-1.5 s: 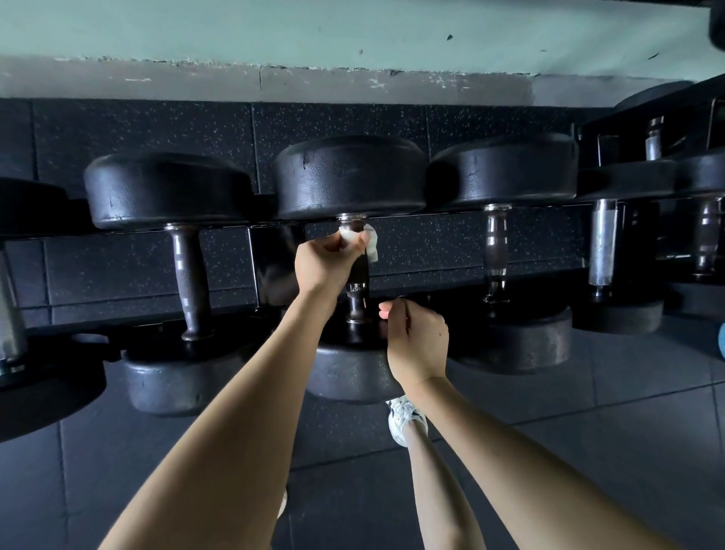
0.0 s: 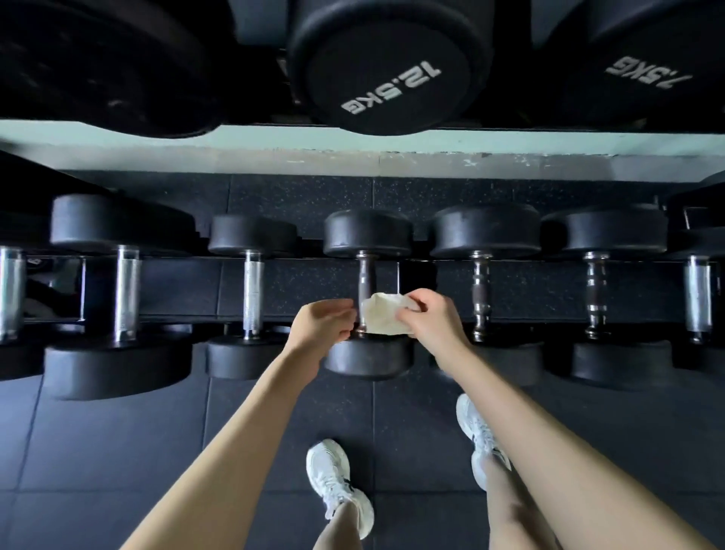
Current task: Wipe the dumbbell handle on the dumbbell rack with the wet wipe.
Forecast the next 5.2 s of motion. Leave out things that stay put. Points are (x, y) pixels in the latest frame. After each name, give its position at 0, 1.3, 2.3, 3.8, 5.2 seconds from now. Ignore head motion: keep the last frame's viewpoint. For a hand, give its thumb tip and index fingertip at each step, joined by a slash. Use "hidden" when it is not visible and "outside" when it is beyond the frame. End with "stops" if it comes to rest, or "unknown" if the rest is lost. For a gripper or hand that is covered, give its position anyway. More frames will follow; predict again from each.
white wet wipe: (387, 314) (364, 278) (367, 270) (365, 271) (371, 310)
left hand: (355, 319)/(359, 309) (358, 336)/(342, 340) (356, 333)/(341, 347) (333, 314)/(340, 306) (331, 316)/(326, 302)
right hand: (398, 311)/(396, 308) (375, 269)/(374, 283) (367, 264)/(366, 266) (365, 260)/(364, 265) (359, 317)/(372, 323)

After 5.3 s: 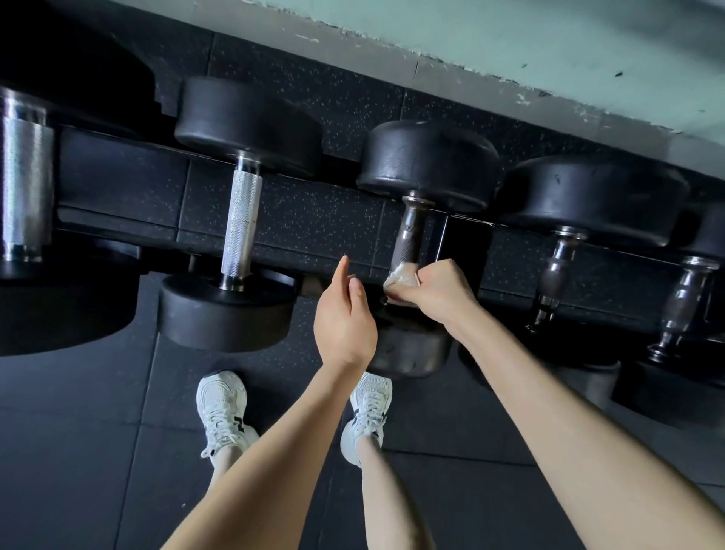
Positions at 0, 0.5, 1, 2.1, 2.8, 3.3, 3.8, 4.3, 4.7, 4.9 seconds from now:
white wet wipe: (401, 278) (397, 282) (438, 268) (405, 262) (415, 227) (417, 226) (412, 233) (397, 281) (397, 287) (397, 289)
left hand: (349, 278)/(342, 256) (349, 279)/(343, 255) (346, 282)/(348, 266) (410, 247)/(395, 246) (412, 202)/(409, 231) (412, 205)/(402, 228) (410, 218)/(399, 246) (407, 273)/(396, 287) (410, 282)/(378, 293) (408, 290)/(373, 293)
right hand: (383, 290)/(403, 298) (386, 287)/(398, 295) (420, 262)/(426, 272) (460, 279)/(441, 294) (447, 280)/(436, 285) (437, 295)/(430, 280) (436, 298)/(428, 288) (440, 298)/(431, 285) (462, 300)/(460, 288) (480, 309)/(478, 298)

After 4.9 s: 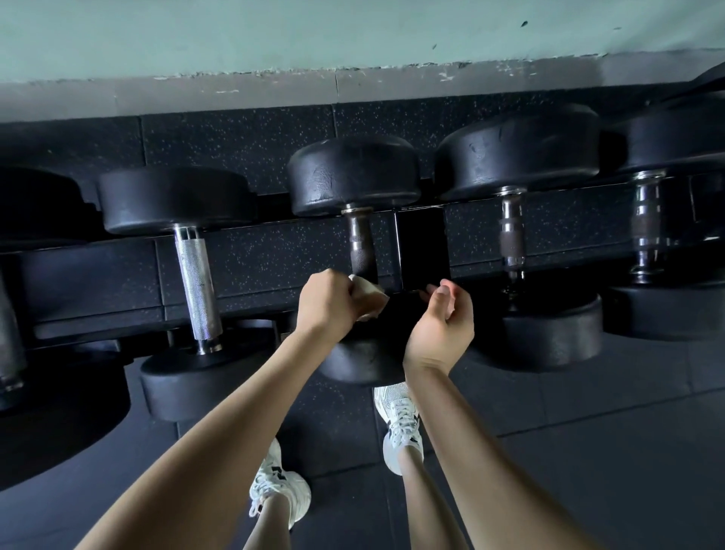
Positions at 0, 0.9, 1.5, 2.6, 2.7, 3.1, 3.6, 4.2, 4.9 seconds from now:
white wet wipe: (367, 297) (364, 257) (362, 226) (334, 294) (317, 295) (227, 303) (224, 294) (204, 296) (193, 253)
left hand: (379, 295)/(345, 309) (366, 236)/(365, 252) (366, 214)/(356, 235) (335, 283)/(338, 299) (317, 287)/(335, 290) (217, 333)/(246, 308) (139, 358)/(142, 327) (155, 330)/(168, 310) (156, 337)/(171, 311)
right hand: (448, 291)/(445, 280) (431, 290)/(429, 278) (425, 306)/(419, 282) (386, 300)/(388, 285) (351, 308)/(365, 286) (215, 333)/(241, 302) (235, 288)/(234, 308) (198, 288)/(218, 306) (187, 227)/(196, 246)

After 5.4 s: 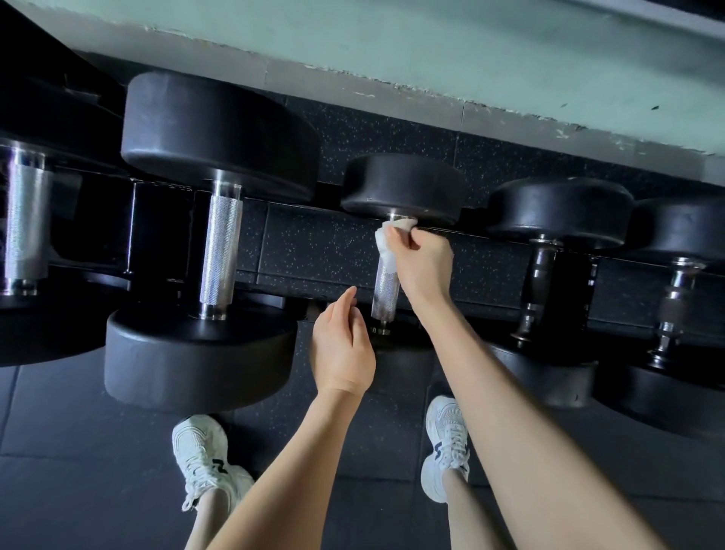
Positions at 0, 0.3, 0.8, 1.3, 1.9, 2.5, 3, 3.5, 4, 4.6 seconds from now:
white wet wipe: (392, 237) (385, 311) (383, 317) (387, 283) (386, 299) (380, 298) (393, 282) (390, 287) (398, 242) (402, 249)
left hand: (347, 308)/(351, 286) (347, 312)/(344, 282) (344, 315)/(331, 270) (346, 315)/(335, 272) (346, 313)/(337, 272) (344, 312)/(357, 298) (391, 264)/(379, 277) (391, 266)/(387, 268) (396, 221)/(405, 232) (400, 222)/(395, 256)
right hand: (387, 226)/(411, 256) (377, 300)/(407, 327) (376, 311)/(375, 318) (383, 270)/(385, 275) (373, 279)/(399, 309) (390, 277)/(382, 297) (424, 296)/(414, 282) (427, 307)/(416, 305) (424, 305)/(410, 310) (423, 311)/(410, 310)

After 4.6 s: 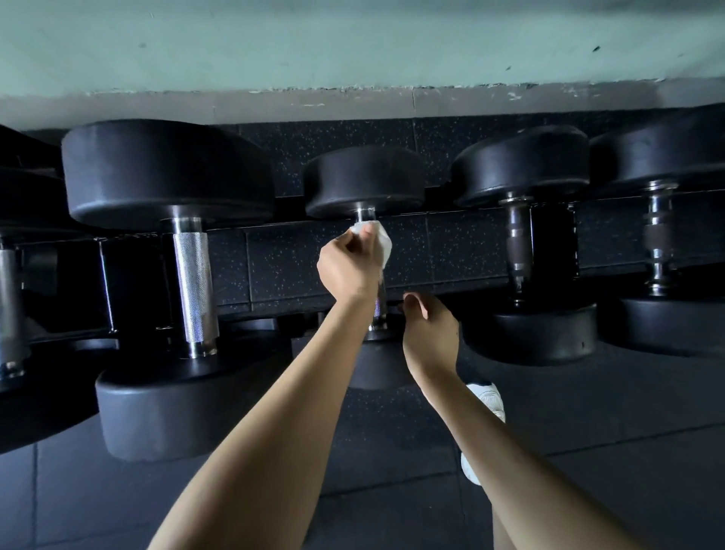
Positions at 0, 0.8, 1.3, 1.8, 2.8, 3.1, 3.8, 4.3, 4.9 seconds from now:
white wet wipe: (376, 242) (372, 288) (372, 310) (356, 311) (204, 288) (203, 304) (191, 238) (187, 245) (196, 255)
left hand: (368, 216)/(372, 250) (385, 277)/(373, 294) (383, 299)/(373, 313) (366, 300)/(355, 313) (108, 351)/(119, 344) (111, 341)/(155, 348) (106, 347)/(127, 320) (105, 348)/(129, 321) (111, 347)/(120, 323)
right hand: (412, 297)/(400, 300) (423, 298)/(411, 312) (427, 299)/(412, 300) (416, 291)/(414, 319) (203, 298)/(209, 304) (181, 293)/(214, 287) (188, 228)/(201, 251) (181, 230)/(184, 235) (178, 251)/(191, 262)

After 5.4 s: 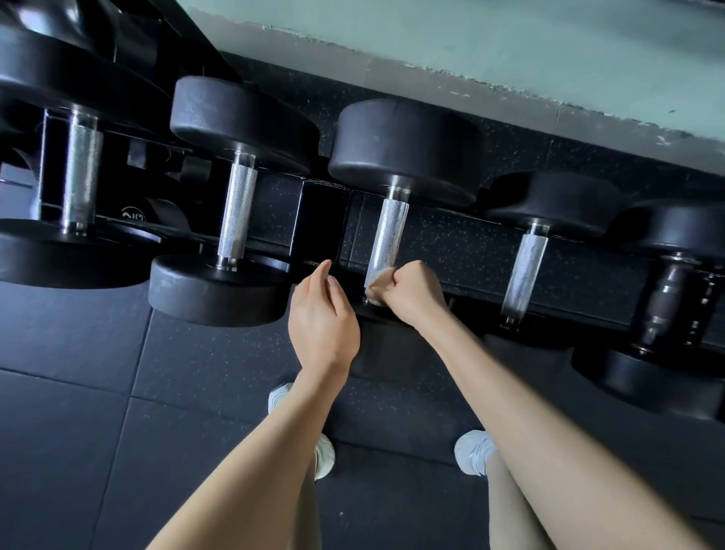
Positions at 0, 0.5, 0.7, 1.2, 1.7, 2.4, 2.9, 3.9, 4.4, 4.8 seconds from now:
white wet wipe: (379, 285) (377, 273) (387, 257) (390, 227) (392, 221) (398, 275) (374, 269) (391, 230) (383, 239) (389, 233)
left hand: (325, 278)/(325, 260) (325, 281)/(326, 262) (326, 282)/(325, 262) (322, 280)/(323, 260) (324, 281)/(322, 258) (325, 273)/(328, 254) (382, 250)/(389, 263) (392, 224)/(389, 241) (381, 224)/(390, 240) (393, 215)/(398, 234)
right hand: (373, 291)/(388, 300) (382, 264)/(385, 278) (374, 246)/(380, 257) (382, 213)/(388, 210) (375, 219)/(392, 243) (396, 260)/(397, 288) (410, 266)/(405, 276) (415, 285)/(397, 292) (416, 287)/(398, 300) (417, 276)/(416, 267)

